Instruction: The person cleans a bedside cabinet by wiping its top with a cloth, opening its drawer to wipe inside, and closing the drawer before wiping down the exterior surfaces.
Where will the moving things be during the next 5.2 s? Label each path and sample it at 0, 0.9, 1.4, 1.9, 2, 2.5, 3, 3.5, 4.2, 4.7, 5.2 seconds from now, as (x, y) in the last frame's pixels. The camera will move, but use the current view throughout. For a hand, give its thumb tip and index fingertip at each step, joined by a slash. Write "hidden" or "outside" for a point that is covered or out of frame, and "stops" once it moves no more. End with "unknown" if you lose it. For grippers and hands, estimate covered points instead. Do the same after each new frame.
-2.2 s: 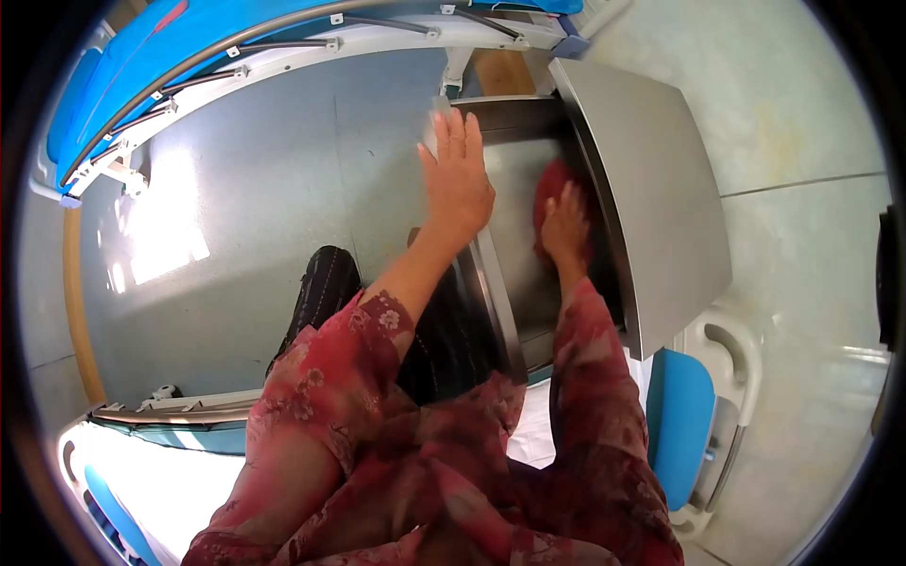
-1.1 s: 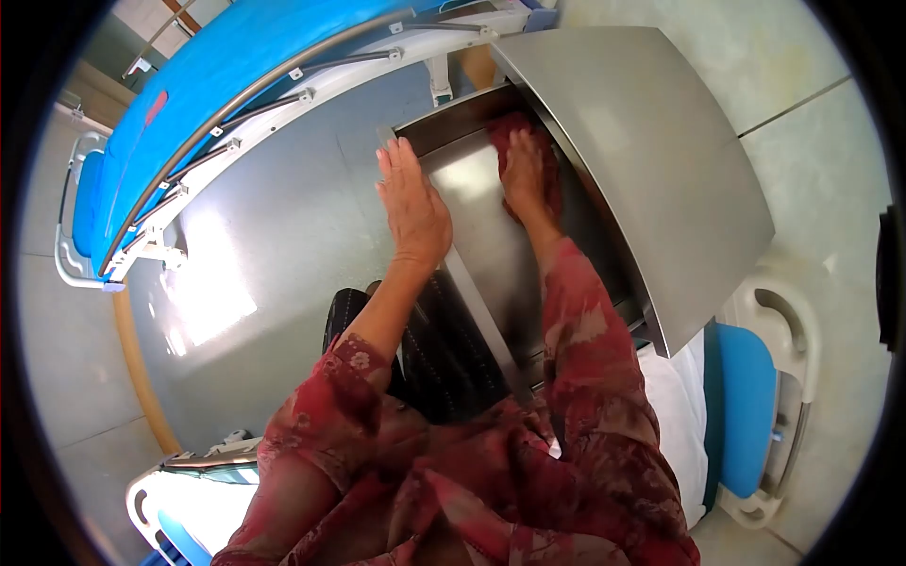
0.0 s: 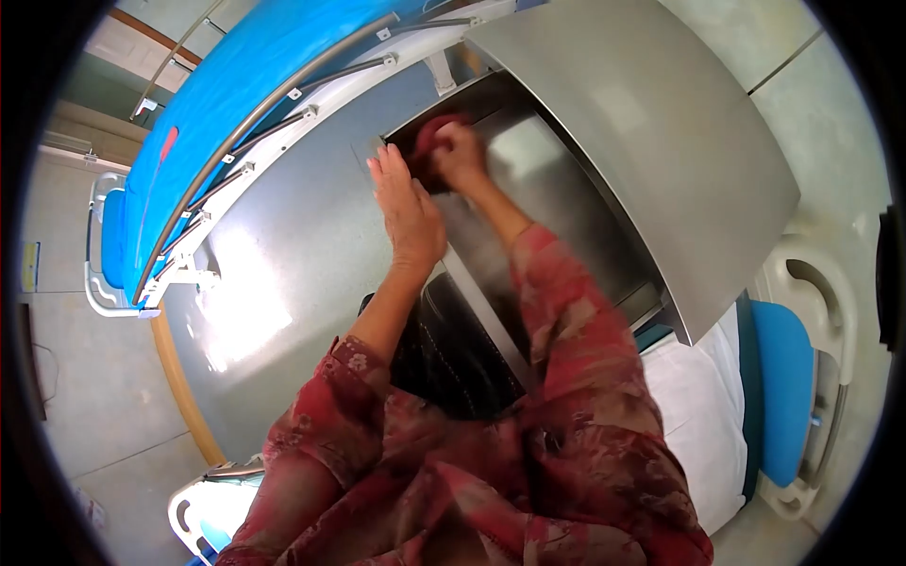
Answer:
red cleaning cloth: (436, 143) (493, 150) (454, 218) (546, 185) (538, 197) (480, 172) (551, 138) (605, 256) (547, 231) (498, 244) (507, 301)
right hand: (444, 144)/(448, 132) (517, 144)/(507, 129) (457, 237)/(440, 224) (572, 200)/(564, 175) (562, 213)/(550, 193) (470, 224)/(457, 214) (561, 155)/(562, 129) (587, 289)/(592, 266) (552, 261)/(536, 238) (513, 234)/(492, 213) (517, 309)/(505, 304)

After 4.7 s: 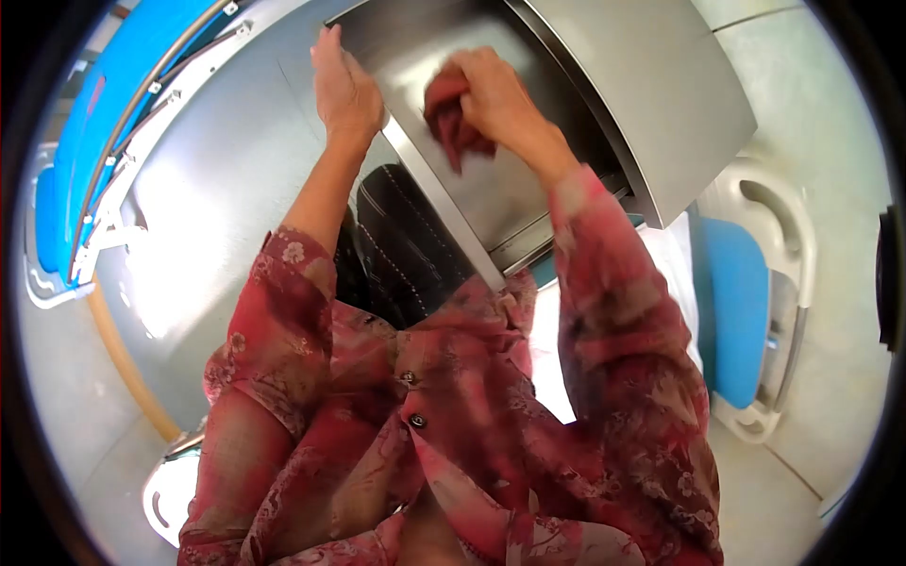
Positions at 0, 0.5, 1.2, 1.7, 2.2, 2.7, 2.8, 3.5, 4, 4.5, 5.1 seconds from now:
red cleaning cloth: (454, 113) (459, 186) (494, 111) (486, 141) (479, 123) (487, 84) (492, 65) (479, 109) (417, 79) (485, 200) (500, 178)
left hand: (347, 53)/(339, 26) (357, 55)/(349, 31) (356, 53)/(352, 28) (357, 54)/(352, 29) (355, 52)/(349, 29) (355, 53)/(347, 30) (355, 51)/(347, 28) (355, 53)/(347, 27) (358, 48)/(350, 26) (362, 55)/(349, 28) (371, 60)/(360, 32)
right hand: (472, 102)/(449, 82) (470, 194)/(456, 189) (505, 107)/(499, 92) (514, 136)/(506, 127) (511, 128)/(507, 117) (512, 67)/(510, 66) (515, 64)/(511, 61) (498, 94)/(496, 86) (393, 73)/(391, 64) (487, 184)/(470, 168) (492, 217)/(491, 199)

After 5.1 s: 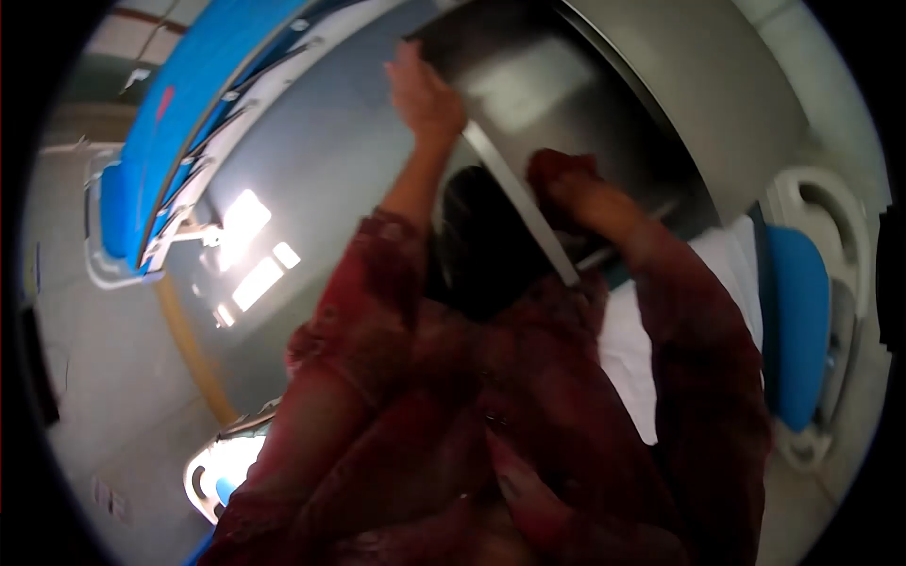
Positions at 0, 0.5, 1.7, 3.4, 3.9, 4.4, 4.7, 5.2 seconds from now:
red cleaning cloth: (559, 175) (587, 137) (481, 123) hidden hidden hidden (545, 164) (592, 88)
left hand: (427, 66)/(413, 41) (420, 58)/(411, 35) (406, 72)/(385, 41) unknown
right hand: (553, 213)/(552, 196) (604, 143)/(601, 131) (471, 108)/(450, 125) unknown

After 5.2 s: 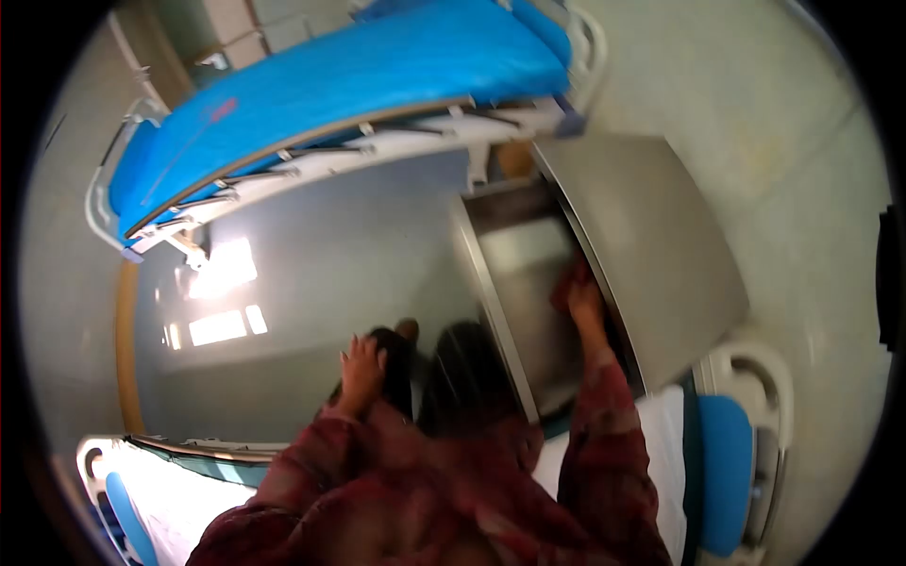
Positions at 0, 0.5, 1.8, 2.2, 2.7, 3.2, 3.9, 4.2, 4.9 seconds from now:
red cleaning cloth: (571, 287) (515, 227) (516, 246) (670, 333) (663, 331) (681, 242) (675, 338) (726, 300) (725, 293)
right hand: (571, 281)/(580, 267) (527, 209)/(519, 212) (530, 256)/(536, 220) (703, 321)/(709, 296) (651, 347)/(666, 328) (677, 260)/(685, 259) (670, 374)/(681, 354) (721, 314)/(730, 309) (721, 308)/(727, 299)

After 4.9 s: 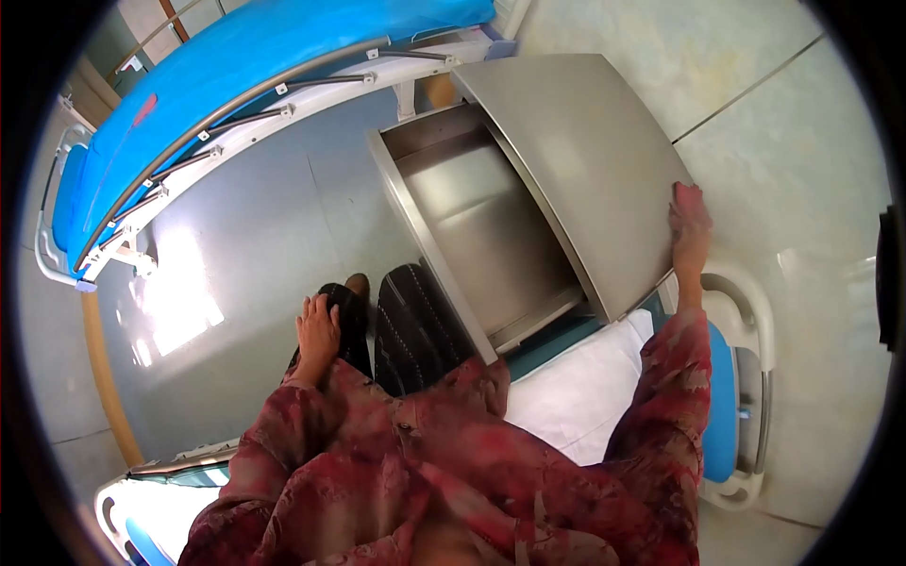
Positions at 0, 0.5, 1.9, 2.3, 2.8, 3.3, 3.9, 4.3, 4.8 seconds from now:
red cleaning cloth: (685, 205) (624, 247) (748, 279) (713, 248) (760, 295) (731, 265) (740, 264) (764, 321) (756, 273)
left hand: (335, 307)/(326, 297) (327, 311)/(320, 300) (341, 312)/(332, 300) (348, 315)/(337, 305) (347, 316)/(339, 305) (353, 312)/(342, 300) (348, 317)/(336, 306) (352, 327)/(337, 315) (371, 338)/(360, 324)
right hand: (682, 221)/(688, 212) (616, 284)/(624, 264) (745, 282)/(755, 275) (715, 250)/(721, 250) (766, 298)/(772, 293) (739, 260)/(741, 255) (742, 277)/(745, 256) (775, 323)/(775, 321) (761, 277)/(767, 270)

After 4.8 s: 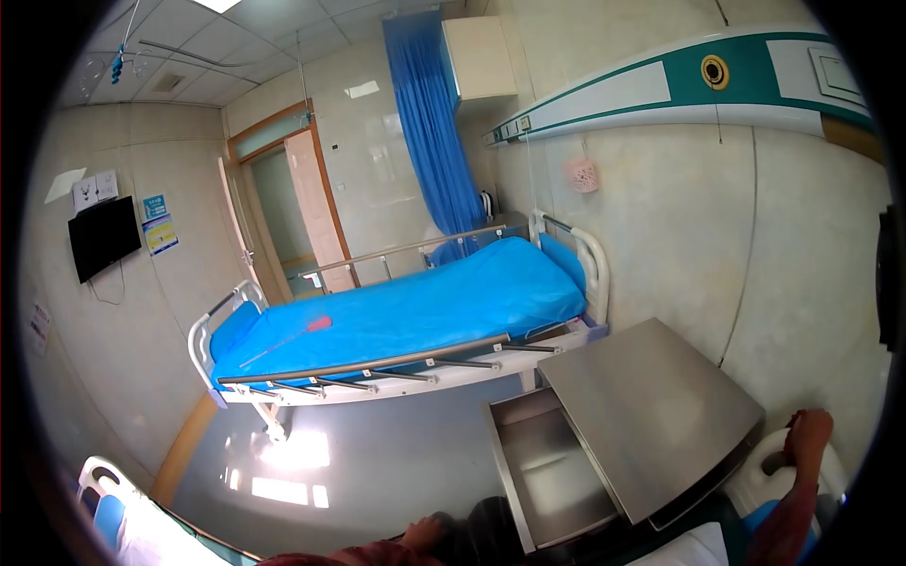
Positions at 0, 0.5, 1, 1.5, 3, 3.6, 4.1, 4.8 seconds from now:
red cleaning cloth: (796, 423) (784, 425) (785, 428) (796, 437) (734, 464) (602, 428) (692, 404) (529, 486)
left hand: (446, 533)/(442, 524) (444, 531)/(436, 524) (435, 521)/(429, 508) (423, 520)/(415, 510) (433, 515)/(429, 507) stops
right hand: (799, 423)/(809, 410) (789, 422)/(786, 423) (795, 441)/(794, 426) (795, 448)/(805, 425) (738, 464)/(738, 457) (599, 444)/(607, 422) (684, 412)/(694, 402) (543, 501)/(535, 487)

